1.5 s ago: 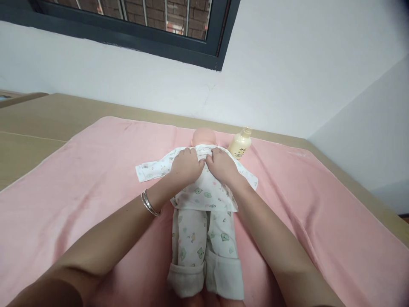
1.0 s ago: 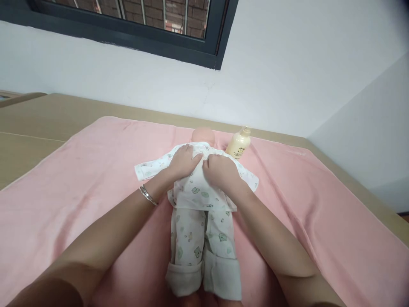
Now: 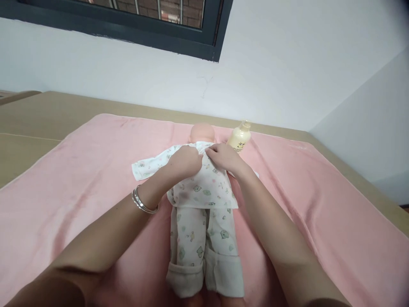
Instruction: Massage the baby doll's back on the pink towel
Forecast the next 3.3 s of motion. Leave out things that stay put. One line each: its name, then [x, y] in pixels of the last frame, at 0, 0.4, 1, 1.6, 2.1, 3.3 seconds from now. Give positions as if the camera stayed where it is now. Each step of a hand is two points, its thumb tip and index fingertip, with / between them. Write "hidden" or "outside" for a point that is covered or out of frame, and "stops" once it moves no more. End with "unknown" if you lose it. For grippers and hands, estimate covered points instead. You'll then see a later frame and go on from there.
left hand: [200, 154]/[195, 162] [202, 152]/[195, 161] [200, 153]/[194, 163] [200, 147]/[193, 157] [205, 153]/[195, 165] [188, 136]/[188, 129]
right hand: [208, 149]/[209, 160] [207, 158]/[210, 170] [207, 149]/[206, 160] [205, 156]/[206, 165] [207, 155]/[208, 163] [194, 156]/[192, 145]

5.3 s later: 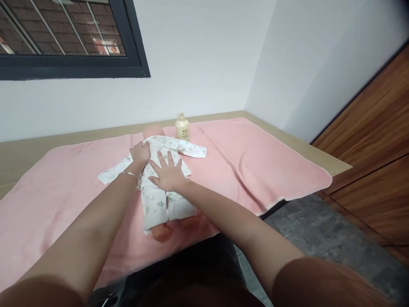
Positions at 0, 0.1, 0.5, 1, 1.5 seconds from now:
right hand: [147, 179]/[150, 161] [148, 182]/[151, 165] [153, 202]/[162, 183] [177, 233]/[174, 208] [165, 207]/[174, 187]

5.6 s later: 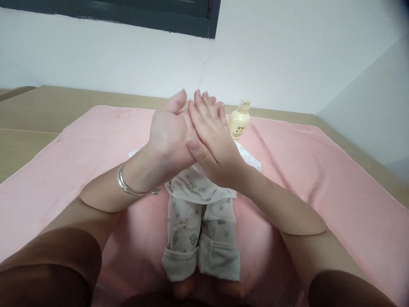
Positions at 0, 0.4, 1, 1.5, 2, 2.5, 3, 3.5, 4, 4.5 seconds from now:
left hand: [184, 93]/[220, 100] [178, 87]/[214, 89] [167, 109]/[178, 84] unknown
right hand: [185, 142]/[184, 103] [174, 162]/[162, 119] [163, 215]/[153, 106] [239, 136]/[209, 68] [188, 154]/[184, 122] [198, 140]/[210, 131] [203, 140]/[213, 132] [202, 134]/[209, 128] [201, 141]/[206, 134] [203, 139]/[206, 143]

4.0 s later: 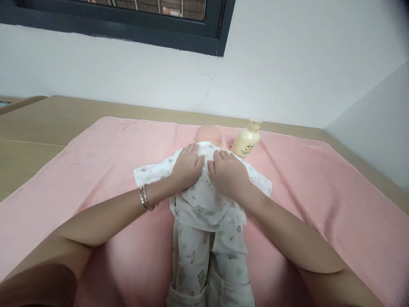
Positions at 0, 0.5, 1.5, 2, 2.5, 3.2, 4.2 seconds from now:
right hand: [210, 160]/[215, 151] [213, 158]/[215, 160] [211, 158]/[216, 153] [211, 160]/[216, 152] [211, 161]/[212, 151] [211, 154]/[213, 159] [212, 158]/[213, 147]

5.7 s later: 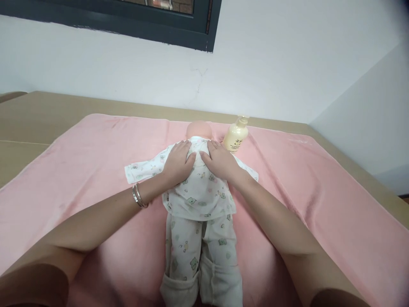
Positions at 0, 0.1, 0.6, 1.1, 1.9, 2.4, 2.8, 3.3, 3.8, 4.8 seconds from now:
right hand: [202, 152]/[208, 142] [202, 151]/[208, 141] [202, 152]/[207, 141] [203, 153]/[209, 144] [199, 159]/[205, 149] [201, 151]/[205, 143] [202, 152]/[206, 142] [200, 152]/[205, 142] [200, 151]/[204, 145] [200, 153]/[197, 143]

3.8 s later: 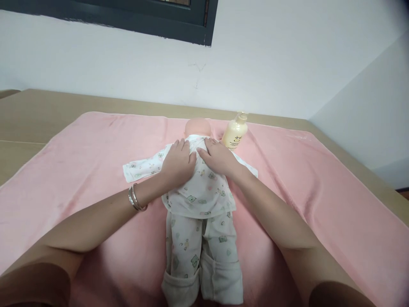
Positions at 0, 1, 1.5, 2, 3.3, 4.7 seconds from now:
left hand: [193, 154]/[191, 144] [190, 150]/[191, 141] [190, 150]/[190, 141] [190, 150]/[191, 141] [190, 149]/[192, 141] [226, 96]/[235, 111]
right hand: [199, 148]/[203, 142] [199, 151]/[196, 140] [199, 151]/[197, 134] [198, 151]/[196, 135] [197, 154]/[193, 143] [230, 131]/[239, 107]

